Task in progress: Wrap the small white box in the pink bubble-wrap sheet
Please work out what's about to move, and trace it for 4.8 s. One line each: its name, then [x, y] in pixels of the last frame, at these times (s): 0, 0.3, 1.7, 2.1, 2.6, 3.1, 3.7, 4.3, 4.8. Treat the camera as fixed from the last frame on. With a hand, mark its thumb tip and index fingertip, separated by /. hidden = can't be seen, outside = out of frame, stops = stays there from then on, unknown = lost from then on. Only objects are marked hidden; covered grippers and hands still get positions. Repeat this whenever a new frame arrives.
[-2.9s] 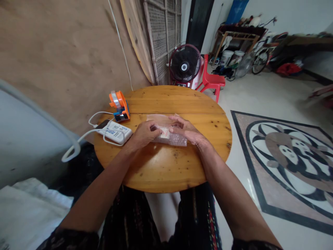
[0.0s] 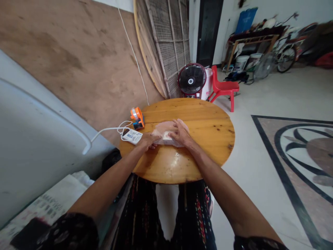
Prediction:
left hand: [162, 136]/[159, 138] [163, 138]/[155, 132] [165, 136]/[169, 139] stops
right hand: [169, 135]/[172, 121] [169, 134]/[171, 126] [170, 135]/[169, 123] [172, 129]/[171, 125] [174, 130]/[176, 127] [179, 129]/[184, 123] [185, 130]/[187, 121] [183, 121]/[183, 124] [180, 133]/[183, 128]

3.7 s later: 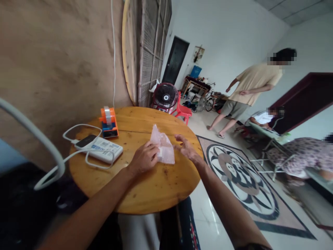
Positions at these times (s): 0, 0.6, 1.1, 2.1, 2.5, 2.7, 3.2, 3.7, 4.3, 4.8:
left hand: [156, 154]/[160, 154] [156, 154]/[161, 155] [156, 154]/[160, 154] [156, 154]/[159, 155] [156, 155]/[160, 155] [156, 155]/[160, 155] [156, 154]/[160, 156] [156, 155]/[160, 156] [156, 155]/[159, 157] [154, 154]/[159, 146]
right hand: [175, 146]/[175, 137] [172, 137]/[171, 140] [174, 150]/[173, 144] [169, 150]/[172, 152] [166, 151]/[171, 154] [166, 148]/[169, 151] [163, 146]/[164, 149] [165, 156]/[168, 158] [160, 152]/[162, 154] [159, 157]/[156, 153]

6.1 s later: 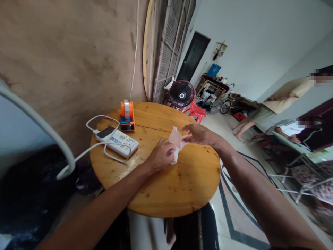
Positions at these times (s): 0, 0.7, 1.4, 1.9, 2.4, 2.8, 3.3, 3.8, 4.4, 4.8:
left hand: [171, 153]/[175, 153] [171, 153]/[175, 153] [171, 153]/[175, 154] [172, 154]/[176, 156] [173, 152]/[175, 152] [173, 152]/[176, 152] [173, 152]/[176, 152] [173, 152]/[175, 151] [174, 153]/[180, 144] [174, 153]/[179, 150]
right hand: [184, 139]/[182, 131] [183, 135]/[180, 134] [186, 130]/[186, 133] [186, 132]/[188, 135] unknown

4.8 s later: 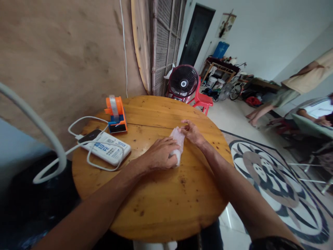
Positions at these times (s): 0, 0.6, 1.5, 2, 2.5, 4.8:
pink bubble-wrap sheet: [177, 144] [178, 142] [175, 145] [171, 156] [169, 160] [170, 157]
small white box: [176, 158] [176, 157] [174, 156] [171, 160] [168, 163] [170, 160]
left hand: [174, 157]/[181, 151] [173, 157]/[181, 151] [173, 154]/[168, 139] [174, 154]/[174, 147] [174, 154]/[176, 152] [174, 164]/[176, 155]
right hand: [179, 130]/[181, 123] [179, 130]/[180, 125] [179, 131]/[179, 126] [171, 150]/[171, 145] [168, 159]/[168, 152] [171, 166]/[164, 161]

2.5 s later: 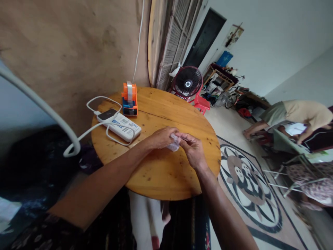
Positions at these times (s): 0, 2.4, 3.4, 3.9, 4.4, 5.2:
left hand: [178, 140]/[179, 138] [177, 147]/[179, 141] [180, 142]/[178, 142] [183, 140]/[184, 139] [183, 138]/[182, 137] [183, 142]/[181, 139]
right hand: [177, 139]/[176, 135] [177, 146]/[171, 143] [176, 148]/[178, 135] [185, 140]/[184, 129] [184, 138]/[185, 130] [187, 135]/[186, 132]

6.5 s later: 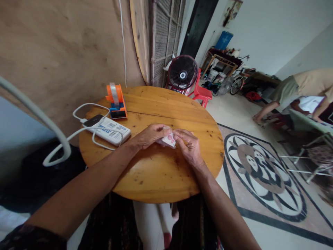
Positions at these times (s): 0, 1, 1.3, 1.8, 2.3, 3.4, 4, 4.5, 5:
pink bubble-wrap sheet: [169, 139] [169, 132] [170, 133] [167, 137] stops
small white box: [169, 140] [169, 133] [170, 134] [168, 137] stops
left hand: [173, 132]/[172, 134] [170, 125]/[172, 123] [170, 126]/[172, 125] [167, 129]/[169, 128] [166, 131]/[167, 129] [166, 133]/[171, 133] [169, 130]/[167, 128] [170, 133]/[169, 134] [169, 132]/[168, 128]
right hand: [175, 138]/[170, 132] [171, 143]/[183, 120] [168, 142]/[173, 126] [168, 142]/[169, 133] [168, 142]/[170, 130] [167, 143]/[169, 133] [168, 143]/[171, 132] [167, 144]/[170, 132] [166, 145]/[170, 133]

